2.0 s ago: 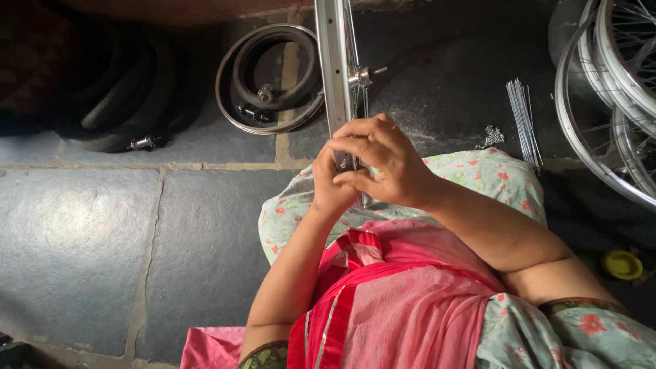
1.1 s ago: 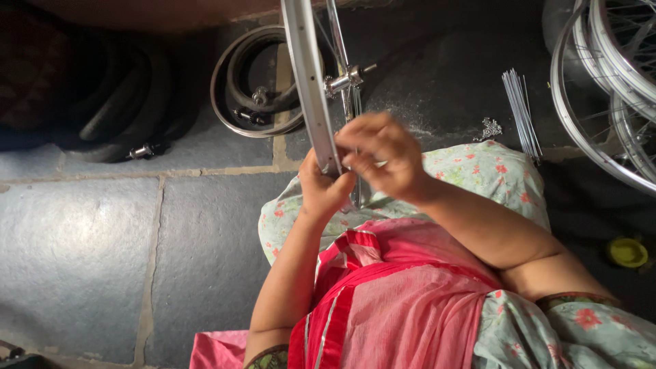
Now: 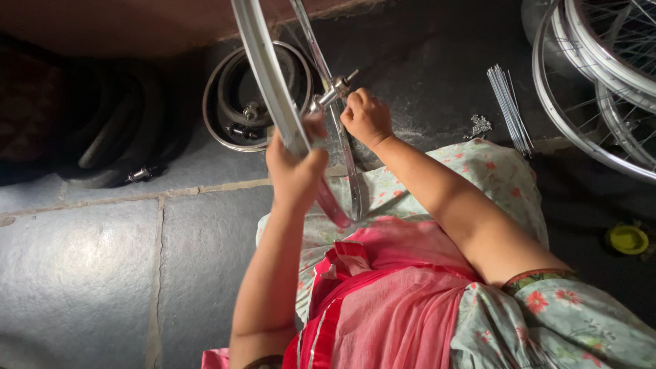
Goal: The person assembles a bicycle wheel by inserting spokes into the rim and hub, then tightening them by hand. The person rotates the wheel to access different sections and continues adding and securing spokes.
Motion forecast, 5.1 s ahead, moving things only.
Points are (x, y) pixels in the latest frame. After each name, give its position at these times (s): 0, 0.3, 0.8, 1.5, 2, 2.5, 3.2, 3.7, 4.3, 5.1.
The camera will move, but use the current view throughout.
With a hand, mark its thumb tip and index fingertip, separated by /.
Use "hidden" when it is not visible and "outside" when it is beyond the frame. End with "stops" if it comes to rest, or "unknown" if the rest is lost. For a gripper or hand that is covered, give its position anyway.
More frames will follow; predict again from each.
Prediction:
silver bicycle wheel with hub and spokes: (290, 100) (302, 63) (317, 62) (335, 84) (336, 95) (331, 103) (342, 99) (326, 104) (294, 104) (323, 90)
left hand: (318, 146)/(317, 124) (301, 57)/(272, 21) (335, 134)/(328, 112) (360, 174)/(341, 128) (368, 169)/(353, 155) (362, 172)/(348, 164) (366, 172)/(347, 160) (351, 189)/(346, 162) (327, 206)/(321, 187) (354, 165)/(348, 142)
right hand: (348, 104)/(352, 104) (363, 111)/(358, 104) (373, 135)/(366, 135) (383, 163)/(374, 160) (363, 133)/(355, 130) (356, 140)/(346, 135) (356, 149)/(350, 139) (416, 100)/(416, 85) (476, 132)/(472, 124) (406, 115)/(403, 112)

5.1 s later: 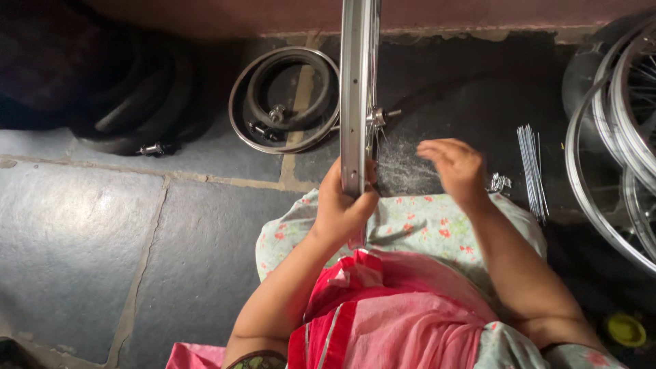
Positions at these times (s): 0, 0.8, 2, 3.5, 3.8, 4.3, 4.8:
silver bicycle wheel with hub and spokes: (356, 113) (369, 125) (369, 124) (328, 121) (334, 123) (347, 80) (349, 90)
left hand: (369, 192)/(369, 169) (387, 187)/(378, 159) (382, 198)/(376, 173) (335, 202)/(340, 182) (342, 209)/(346, 189) (357, 126)/(341, 91) (358, 167)/(357, 134)
right hand: (429, 152)/(426, 148) (364, 189)/(369, 183) (356, 209)/(366, 190) (365, 139)/(379, 142) (363, 129)/(370, 138) (382, 145)/(379, 147) (391, 182)/(389, 166)

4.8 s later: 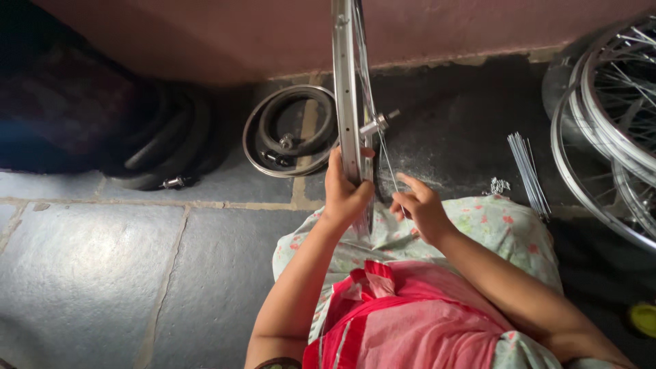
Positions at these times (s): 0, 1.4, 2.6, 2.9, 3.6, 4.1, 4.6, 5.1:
silver bicycle wheel with hub and spokes: (350, 115) (372, 141) (369, 135) (369, 138) (348, 132) (349, 132) (304, 138) (308, 136)
left hand: (363, 181)/(359, 150) (368, 210)/(363, 197) (369, 204)/(361, 181) (370, 207)/(361, 184) (365, 200)/(363, 172) (381, 215)/(370, 188) (295, 204)/(287, 179) (312, 204)/(303, 181)
right hand: (397, 197)/(393, 183) (383, 183)/(384, 177) (387, 167)/(377, 160) (386, 170)/(376, 163) (376, 168)/(372, 158) (490, 182)/(483, 171) (483, 185)/(483, 183) (489, 188)/(486, 188)

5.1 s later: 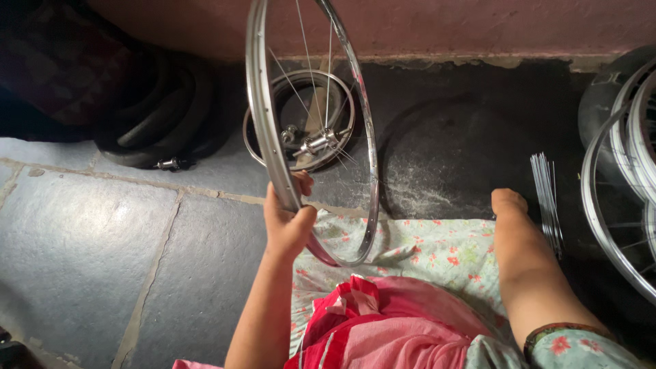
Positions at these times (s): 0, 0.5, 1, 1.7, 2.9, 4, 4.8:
silver bicycle wheel with hub and spokes: (311, 135) (352, 125) (358, 151) (372, 146) (394, 157) stops
left hand: (308, 209)/(300, 185) (365, 203)/(355, 170) (390, 212)/(373, 181) (394, 216)/(387, 183) (411, 227)/(407, 203) (416, 221)/(407, 203) (409, 228)/(402, 209)
right hand: (500, 198)/(496, 198) (454, 191)/(455, 183) (405, 225)/(399, 218) (381, 184)/(375, 174) (418, 235)/(407, 222) (394, 228)/(404, 224) (379, 235)/(391, 226)

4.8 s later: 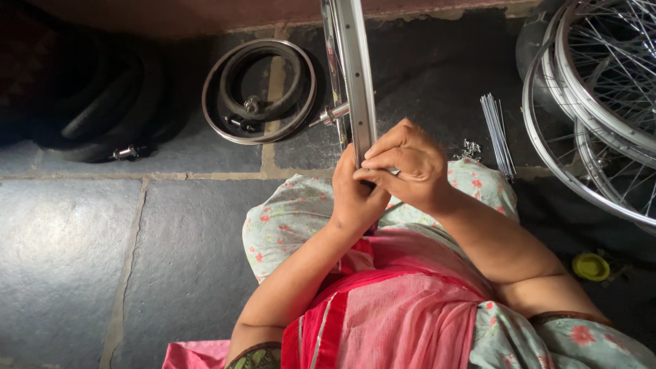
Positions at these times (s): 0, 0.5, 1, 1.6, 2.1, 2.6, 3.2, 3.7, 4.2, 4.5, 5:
silver bicycle wheel with hub and spokes: (357, 105) (350, 102) (345, 102) (297, 108) (307, 85) (324, 64) (344, 90) (332, 92) (338, 98) (330, 98) (307, 97)
left hand: (382, 173)/(373, 155) (377, 174)/(369, 151) (374, 175)/(365, 153) (312, 186)/(309, 164) (321, 117)/(314, 83) (343, 151)/(337, 128) (359, 153)/(342, 130) (346, 157)/(332, 144) (349, 166)/(335, 131) (344, 175)/(343, 147) (331, 184)/(326, 156)
right hand: (355, 176)/(364, 164) (357, 185)/(364, 160) (348, 182)/(353, 169) (339, 127)/(350, 129) (346, 122)/(352, 127) (362, 127)/(354, 129) (370, 122)/(367, 132) (349, 108)/(342, 116) (347, 121)/(339, 129) (371, 131)/(369, 137) (453, 163)/(458, 151)

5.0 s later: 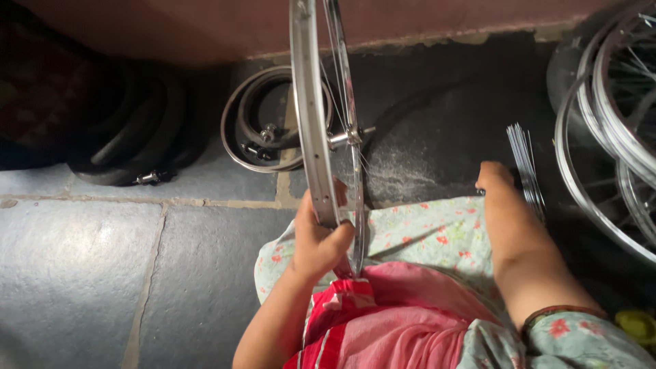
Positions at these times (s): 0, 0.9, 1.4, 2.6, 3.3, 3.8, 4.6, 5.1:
silver bicycle wheel with hub and spokes: (322, 133) (330, 127) (338, 124) (340, 130) (342, 127) (340, 133) (343, 134) (349, 131)
left hand: (345, 221)/(340, 193) (355, 212)/(350, 192) (359, 213)/(355, 189) (369, 190)/(362, 156) (373, 189)/(360, 153) (370, 196)/(361, 165) (372, 204)/(365, 176) (373, 205)/(364, 173)
right hand: (476, 186)/(482, 174) (489, 166)/(487, 161) (488, 164)/(488, 164) (364, 185)/(353, 183) (358, 187)/(348, 181) (348, 197)/(333, 190) (345, 208)/(341, 201) (347, 210)/(355, 194)

